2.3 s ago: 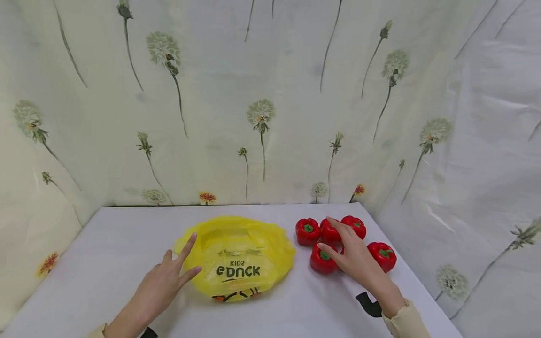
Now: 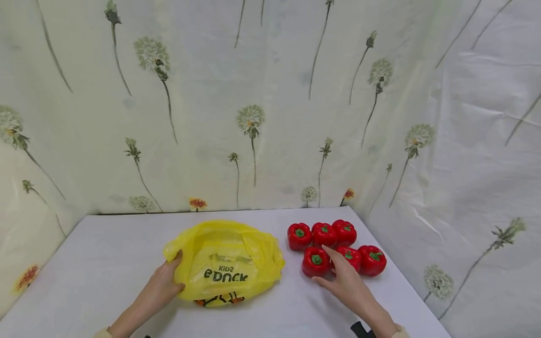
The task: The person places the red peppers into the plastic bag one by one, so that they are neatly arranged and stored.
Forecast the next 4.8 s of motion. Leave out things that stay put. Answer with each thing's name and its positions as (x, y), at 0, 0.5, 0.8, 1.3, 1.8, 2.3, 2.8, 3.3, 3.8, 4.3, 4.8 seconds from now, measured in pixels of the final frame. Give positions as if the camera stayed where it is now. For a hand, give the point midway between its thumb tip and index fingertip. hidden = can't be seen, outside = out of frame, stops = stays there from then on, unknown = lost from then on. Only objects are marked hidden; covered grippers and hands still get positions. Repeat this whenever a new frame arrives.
red bell pepper: (316, 263) (316, 263) (314, 262) (308, 261) stops
left hand: (197, 265) (196, 264) (197, 263) (197, 261) (199, 260) (199, 262) (199, 262) (201, 263) (203, 263) (202, 259) (204, 256)
right hand: (325, 260) (321, 260) (323, 258) (318, 256) stops

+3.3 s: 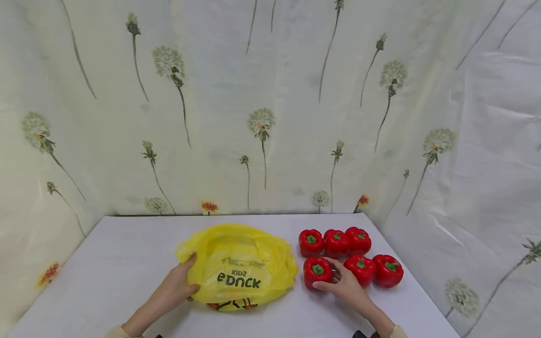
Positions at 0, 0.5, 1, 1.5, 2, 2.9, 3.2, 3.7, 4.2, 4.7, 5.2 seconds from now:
red bell pepper: (318, 272) (318, 273) (318, 272) (319, 271) (319, 271) (304, 250) (288, 246) (265, 241) (251, 235) (238, 242) (227, 249)
left hand: (211, 266) (213, 266) (212, 262) (214, 259) (213, 261) (216, 263) (218, 266) (220, 267) (223, 270) stops
right hand: (327, 265) (328, 267) (328, 265) (328, 265) (329, 263) (316, 242) (299, 238) (277, 234) (263, 226) (249, 234) (238, 241)

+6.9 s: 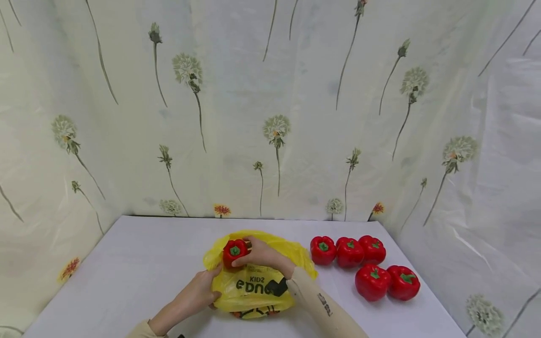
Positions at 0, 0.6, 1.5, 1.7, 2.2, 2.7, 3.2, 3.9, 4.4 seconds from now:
right hand: (248, 248) (256, 247) (280, 250) (287, 249) (303, 249) (317, 243) (331, 238) (334, 239) (333, 242)

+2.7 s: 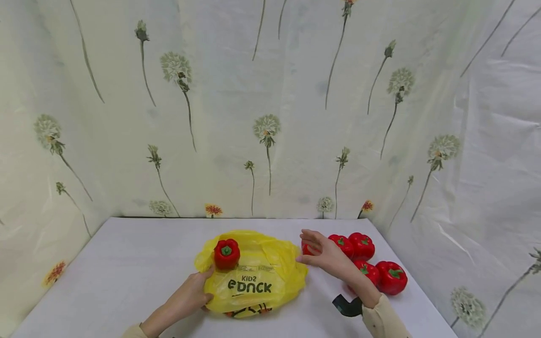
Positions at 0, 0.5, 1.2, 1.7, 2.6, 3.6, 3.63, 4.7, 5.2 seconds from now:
right hand: (308, 241) (321, 236) (324, 237) (323, 240) (320, 243) (316, 248) (316, 248) (317, 248) (320, 240)

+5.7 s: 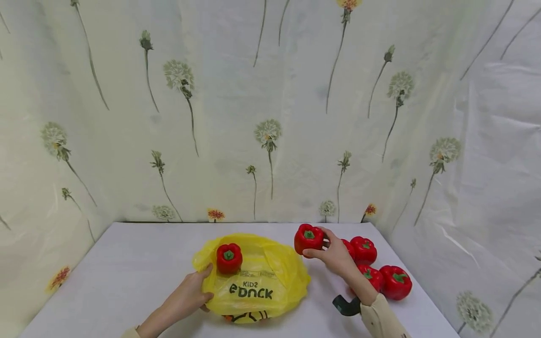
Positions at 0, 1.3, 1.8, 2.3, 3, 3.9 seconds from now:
red bell pepper: (309, 239) (269, 237) (263, 243) (258, 250) (256, 254) (255, 257)
right hand: (320, 236) (280, 234) (274, 239) (269, 245) (267, 249) (271, 252)

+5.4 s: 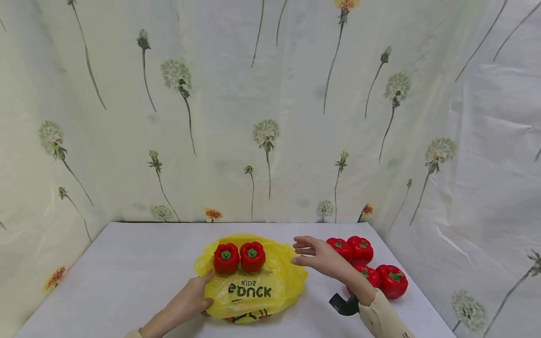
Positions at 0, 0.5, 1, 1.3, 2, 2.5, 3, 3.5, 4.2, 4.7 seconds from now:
right hand: (301, 246) (316, 254) (325, 258) (334, 257) (357, 254) (365, 255) (370, 260) (372, 262) (371, 266) (370, 269)

